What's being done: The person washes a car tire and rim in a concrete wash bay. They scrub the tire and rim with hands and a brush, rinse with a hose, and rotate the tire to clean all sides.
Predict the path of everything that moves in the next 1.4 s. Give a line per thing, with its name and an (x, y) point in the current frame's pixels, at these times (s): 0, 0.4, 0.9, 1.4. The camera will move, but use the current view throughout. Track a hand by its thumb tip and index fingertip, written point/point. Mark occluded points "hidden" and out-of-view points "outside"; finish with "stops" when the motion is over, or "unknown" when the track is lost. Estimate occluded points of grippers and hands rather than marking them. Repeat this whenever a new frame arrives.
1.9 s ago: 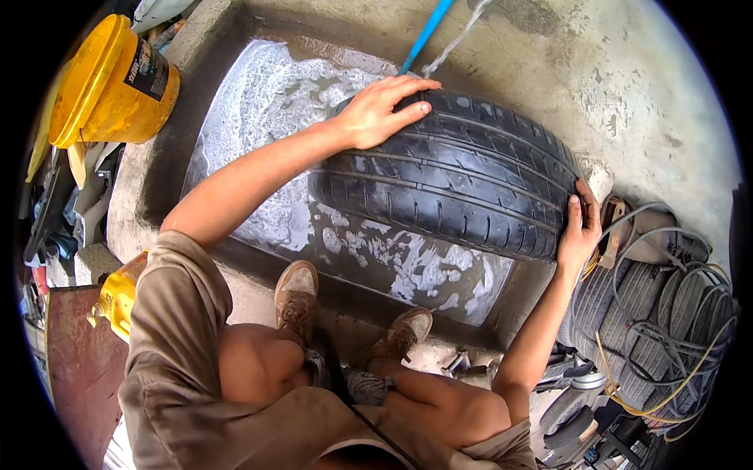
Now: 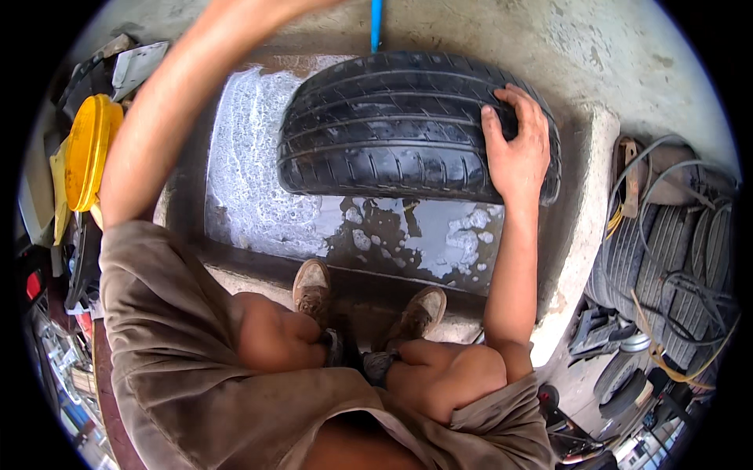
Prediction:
black car tire with silver rim: (414, 129) (434, 157) (418, 148) (414, 151)
left hand: outside (344, 86)/(360, 50) (276, 72)/(288, 39) (316, 63)/(325, 36)
right hand: (488, 111)/(501, 96) (471, 76)/(479, 72) (407, 68)/(425, 59) (407, 60)/(420, 48)

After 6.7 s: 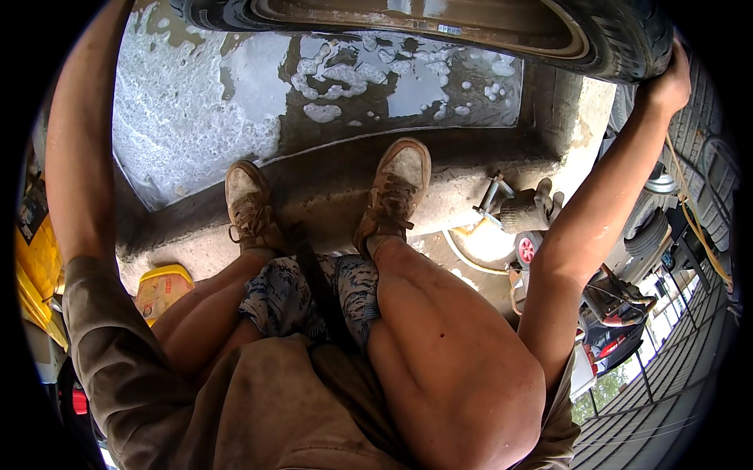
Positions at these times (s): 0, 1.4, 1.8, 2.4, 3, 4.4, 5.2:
black car tire with silver rim: (441, 18) outside outside outside outside outside outside

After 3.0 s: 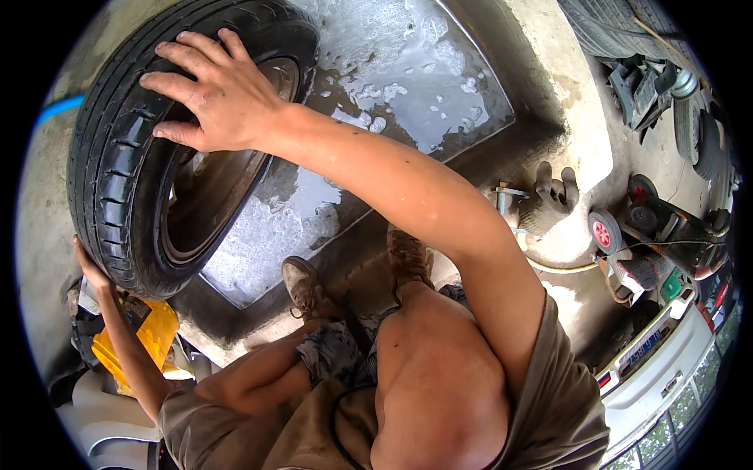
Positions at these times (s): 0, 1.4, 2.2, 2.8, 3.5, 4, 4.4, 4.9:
black car tire with silver rim: (194, 147) (184, 162) (189, 158) (190, 182) (187, 187) (178, 215) (179, 201) (208, 218)
left hand: (75, 231)/(89, 209) (118, 298)/(125, 270) (115, 298)/(122, 272) (148, 317)/(153, 293) (149, 309)/(156, 285) (179, 292)/(187, 267) (220, 309)/(232, 285) (200, 280)/(229, 250)
right hand: (157, 141)/(144, 91) (148, 276)/(160, 163) (128, 239)/(149, 128) (168, 305)/(150, 205) (184, 305)/(176, 209) (270, 254)/(260, 212) (275, 214)/(260, 198) (182, 132)/(192, 151)

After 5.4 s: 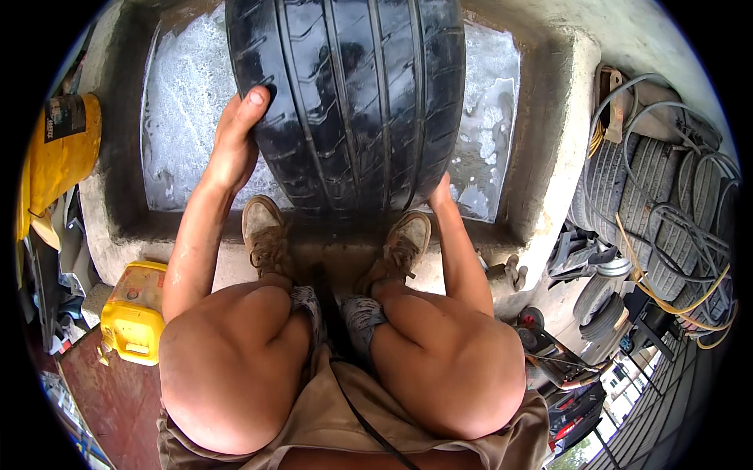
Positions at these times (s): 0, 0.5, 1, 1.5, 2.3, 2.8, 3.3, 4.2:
black car tire with silver rim: (347, 94) (318, 100) (326, 127) (347, 100) (333, 86) (408, 106) (378, 96) (414, 100)
left hand: (235, 96)/(267, 87) (217, 173)/(244, 148) (217, 176)/(243, 149) (223, 164)/(244, 138) (232, 135)/(265, 113) (299, 13)/(334, 21) (268, 103)/(262, 56) (334, 76)/(311, 31)
right hand: (427, 149)/(410, 146) (410, 143)/(390, 143) (435, 116)/(394, 118) (443, 111)/(413, 104) (420, 130)/(394, 125) (499, 110)/(457, 101) (466, 115)/(481, 88) (514, 139)/(504, 113)

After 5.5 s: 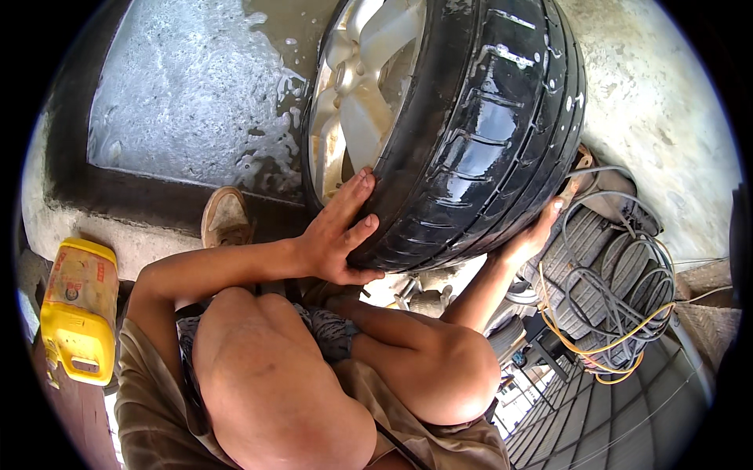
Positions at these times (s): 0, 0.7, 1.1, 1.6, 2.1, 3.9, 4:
black car tire with silver rim: (438, 123) (429, 106) (430, 122) (422, 143) (435, 155) (345, 98) (344, 97)
left hand: (384, 271)/(382, 216) (478, 234)/(519, 139) (491, 225)/(553, 154) (467, 244)/(504, 195) (494, 209)/(506, 181) (215, 92)/(237, 90) (215, 93)/(237, 91)
right hand: (559, 203)/(543, 177) (561, 221)/(540, 184) (544, 242)/(529, 204) (497, 269)/(487, 230) (453, 274)/(445, 244) (387, 314)/(395, 303) (387, 314)/(395, 303)

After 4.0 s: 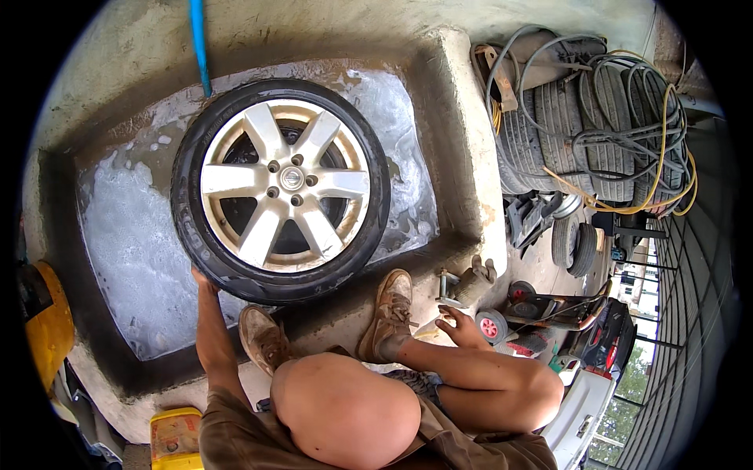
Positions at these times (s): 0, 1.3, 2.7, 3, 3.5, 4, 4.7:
black car tire with silver rim: (282, 188) (296, 192) (292, 186) (298, 183) (296, 178) (291, 178) (281, 191)
left hand: (194, 257)/(208, 244) (160, 243)/(162, 215) (332, 260)/(321, 230) (325, 179)/(300, 141) (333, 179)/(301, 141) (332, 180)/(300, 143) (323, 177)/(303, 140)
right hand: (437, 322)/(441, 307) (324, 226)/(355, 195) (334, 219)/(359, 200) (384, 191)/(372, 197) (365, 135)/(358, 148) (396, 105)/(378, 105) (362, 235)/(353, 239)

